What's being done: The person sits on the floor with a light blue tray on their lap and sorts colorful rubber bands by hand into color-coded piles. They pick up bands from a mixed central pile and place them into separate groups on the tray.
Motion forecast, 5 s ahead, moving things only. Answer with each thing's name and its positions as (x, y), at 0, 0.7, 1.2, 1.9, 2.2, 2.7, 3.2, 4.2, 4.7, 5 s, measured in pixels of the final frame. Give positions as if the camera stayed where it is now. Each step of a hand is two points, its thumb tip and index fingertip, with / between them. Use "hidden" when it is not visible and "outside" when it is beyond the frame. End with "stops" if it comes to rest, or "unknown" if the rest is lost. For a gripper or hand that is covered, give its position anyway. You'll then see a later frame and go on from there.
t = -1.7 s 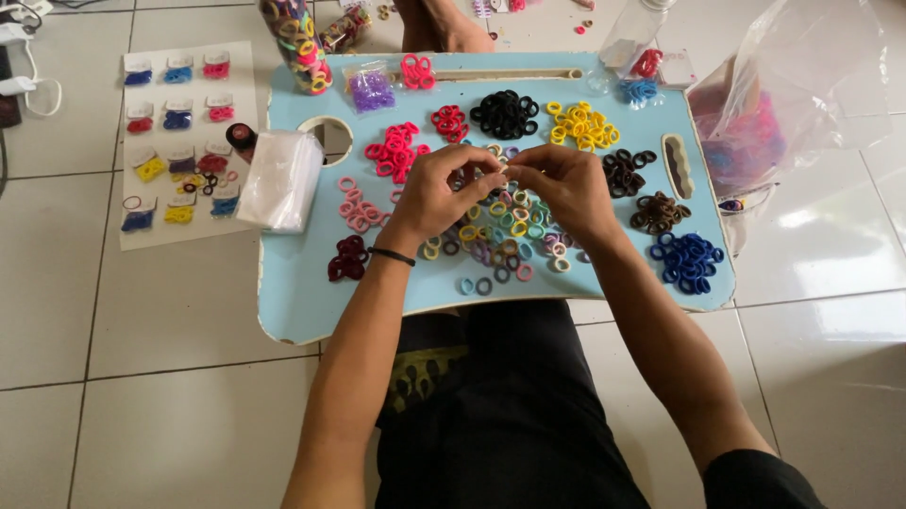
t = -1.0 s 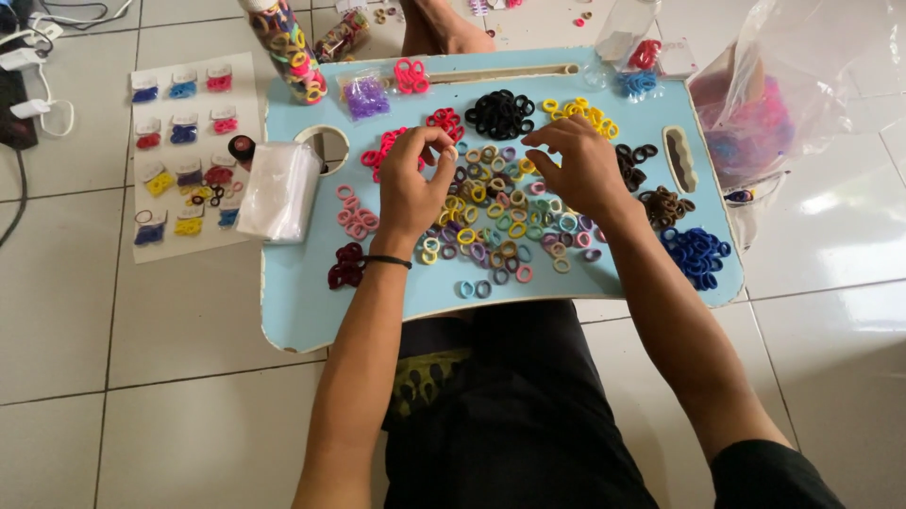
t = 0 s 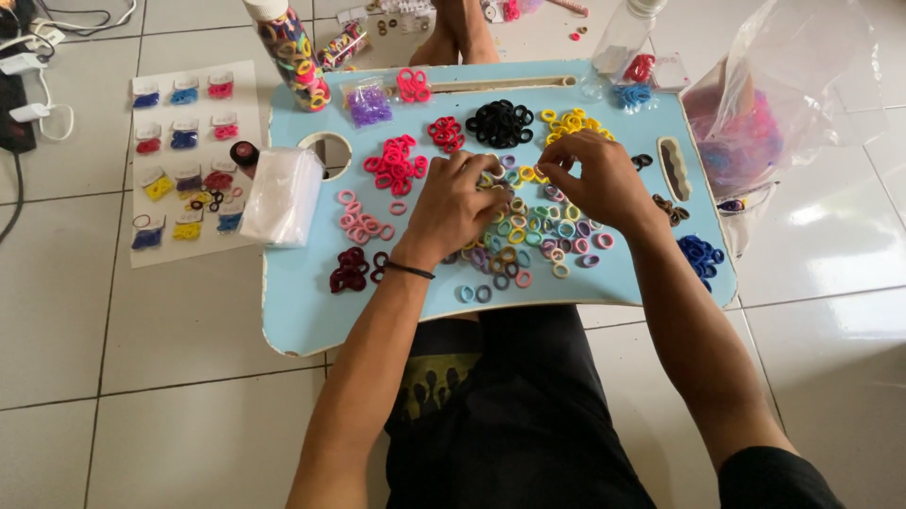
pink rubber band: hidden (497, 169) (478, 168) (370, 205) hidden hidden hidden hidden hidden hidden
left hand: (507, 202)/(501, 200) (495, 168)/(492, 163) (479, 168)/(476, 161) (364, 203)/(369, 200) (386, 208)/(398, 206) (413, 198)/(427, 185) (475, 198)/(484, 182) (364, 207)/(362, 209) (441, 215)/(438, 196) (453, 224)/(448, 190)
right hand: (541, 169)/(542, 162) (504, 166)/(502, 155) (499, 164)/(498, 148) (550, 172)/(545, 152) (558, 170)/(556, 152) (569, 184)/(573, 178) (554, 184)/(558, 177) (546, 206)/(546, 192) (582, 190)/(574, 212) (584, 188)/(573, 202)

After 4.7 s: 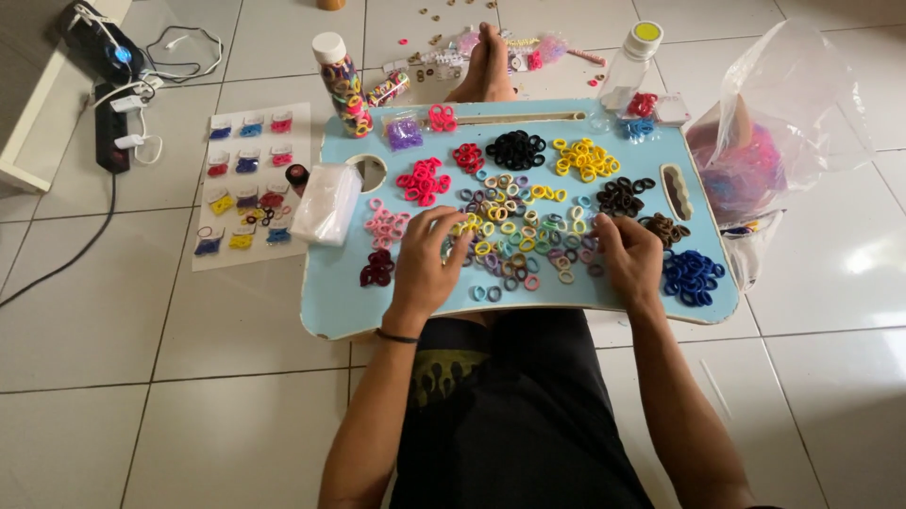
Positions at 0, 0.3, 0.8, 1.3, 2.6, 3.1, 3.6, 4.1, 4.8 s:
yellow rubber band: (559, 195) (559, 195) (559, 195) (558, 195) (557, 167) hidden hidden hidden hidden
yellow rubber band: (537, 191) (537, 191) (537, 191) (537, 191) hidden (549, 200) (554, 201) (576, 149) hidden
right hand: (602, 217)/(595, 238) (603, 216)/(594, 229) (595, 224)/(594, 223) (565, 205)/(567, 196) (557, 166)/(561, 161) (556, 201)/(554, 192) (557, 198)/(562, 198) (577, 152)/(579, 145) (498, 196)/(504, 197)

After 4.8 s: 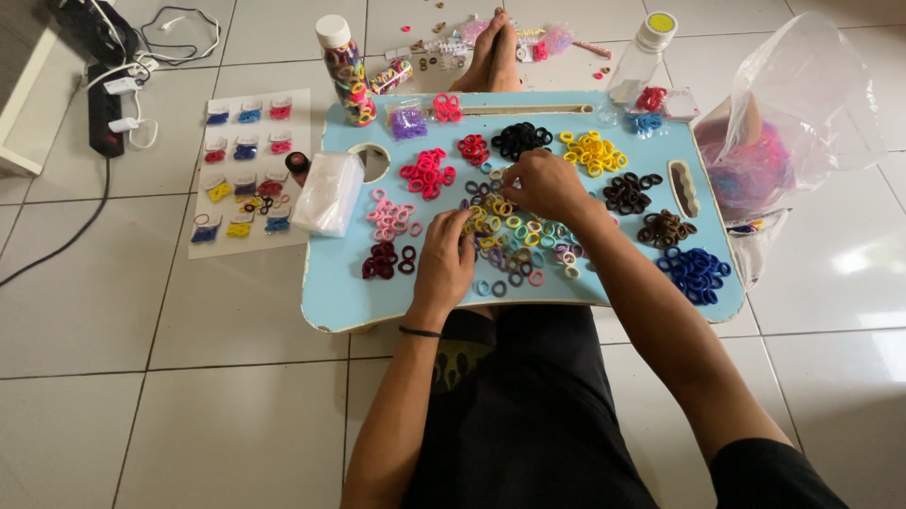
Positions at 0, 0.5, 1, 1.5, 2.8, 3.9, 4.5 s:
left hand: (467, 235)/(472, 213) (462, 234)/(470, 216) (462, 233)/(469, 218) (462, 233)/(468, 217) (481, 238)/(480, 232) (491, 248)/(483, 242) (450, 221)/(455, 210)
right hand: (503, 189)/(509, 190) (498, 200)/(506, 193) (478, 221)/(486, 214) (508, 211)/(516, 207) (598, 150)/(602, 145) (503, 215)/(500, 212) (499, 203)/(496, 195)

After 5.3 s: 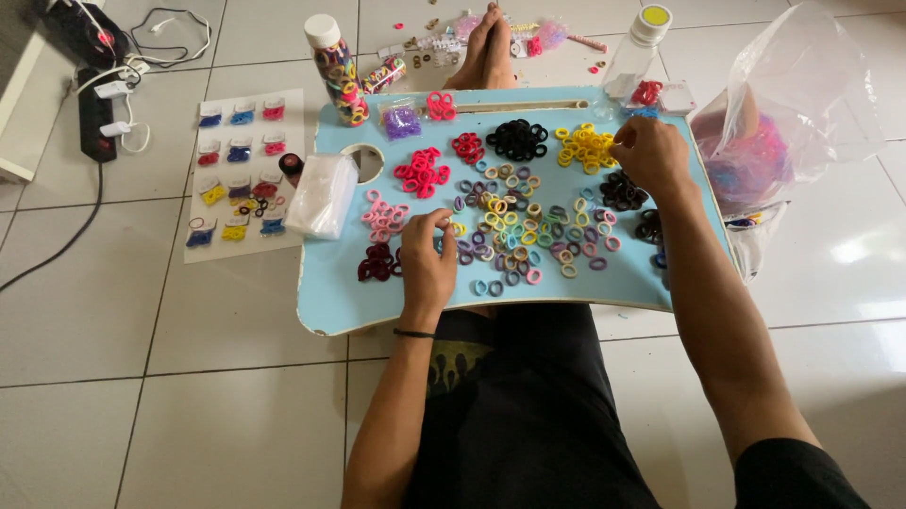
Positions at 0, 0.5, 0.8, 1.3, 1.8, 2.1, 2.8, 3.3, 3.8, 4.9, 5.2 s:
bunch of yellow rubber bands: hidden (494, 216) (490, 212) (474, 215) (509, 226) (530, 232) (489, 204) (494, 179) (597, 134) hidden hidden
right hand: (614, 151)/(617, 142) (478, 222)/(471, 216) (469, 218)/(473, 214) (467, 223)/(466, 214) (520, 229)/(526, 224) (527, 243)/(529, 236) (474, 212)/(494, 202) (490, 193)/(503, 195) (595, 132)/(601, 132) (553, 210)/(548, 184) (562, 218)/(560, 211)

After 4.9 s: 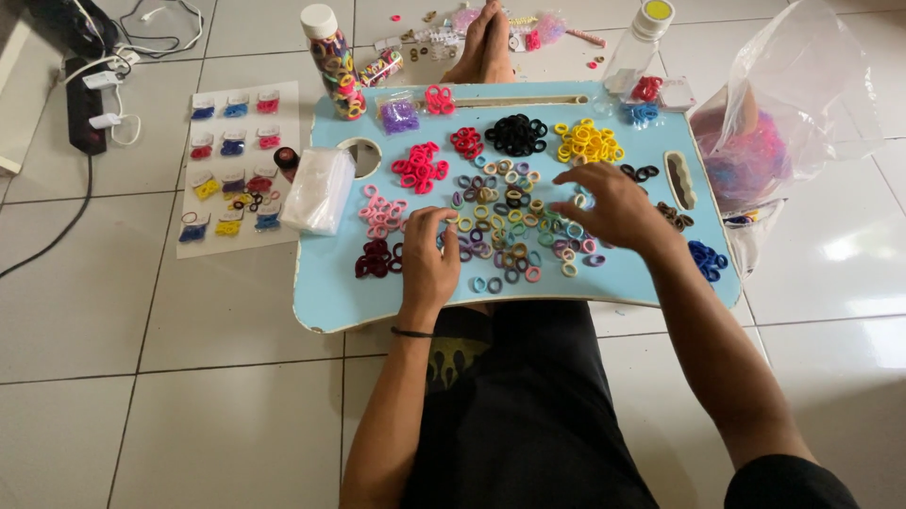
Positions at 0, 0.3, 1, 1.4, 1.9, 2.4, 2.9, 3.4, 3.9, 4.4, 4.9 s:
left hand: (449, 229)/(456, 218) (449, 228)/(457, 217) (454, 230)/(457, 218) (453, 232)/(455, 219) (453, 231)/(456, 219) (453, 229)/(457, 217) (451, 230)/(455, 218) (451, 227)/(460, 214) (436, 229)/(453, 214) (432, 228)/(451, 214) (499, 249)/(490, 214)
right hand: (558, 208)/(553, 182) (566, 216)/(564, 209) (545, 234)/(556, 230) (566, 205)/(570, 198) (608, 123)/(609, 115) (576, 158)/(586, 156) (556, 172)/(553, 165) (480, 212)/(478, 173) (456, 248)/(440, 194) (569, 197)/(557, 165) (548, 284)/(562, 228)

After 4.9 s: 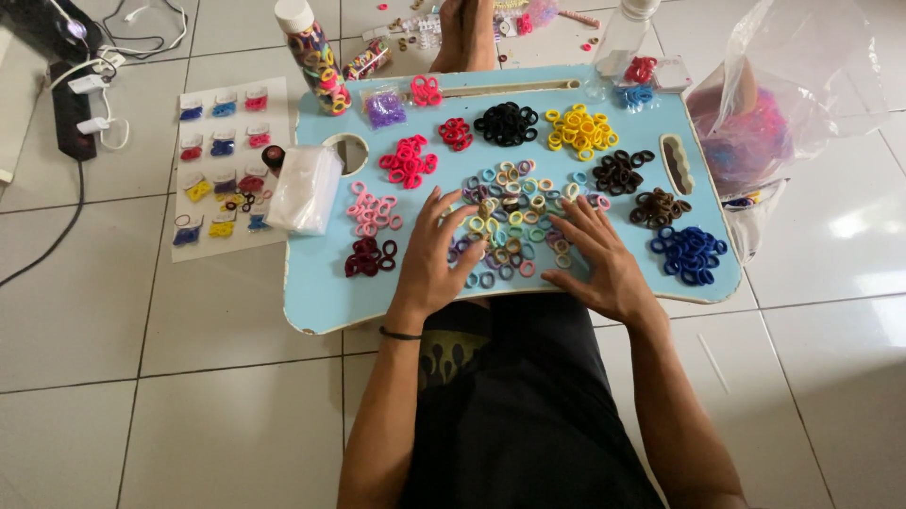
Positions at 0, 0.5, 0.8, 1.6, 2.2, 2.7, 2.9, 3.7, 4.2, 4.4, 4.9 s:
left hand: (487, 243)/(477, 206) (512, 265)/(503, 213) (493, 244)/(496, 208) (437, 236)/(453, 209) (438, 230)/(450, 209) (440, 226)/(446, 208) (445, 226)/(451, 209) (459, 202)/(459, 189) (565, 223)/(565, 218) (600, 241)/(593, 232) (594, 233)/(589, 229)
right hand: (540, 276)/(551, 218) (540, 277)/(547, 224) (550, 267)/(560, 215) (637, 249)/(637, 282) (627, 247)/(632, 283) (626, 244)/(630, 282) (625, 244)/(629, 282) (625, 245)/(630, 283) (665, 228)/(643, 247) (677, 231)/(650, 245) (635, 229)/(636, 224)

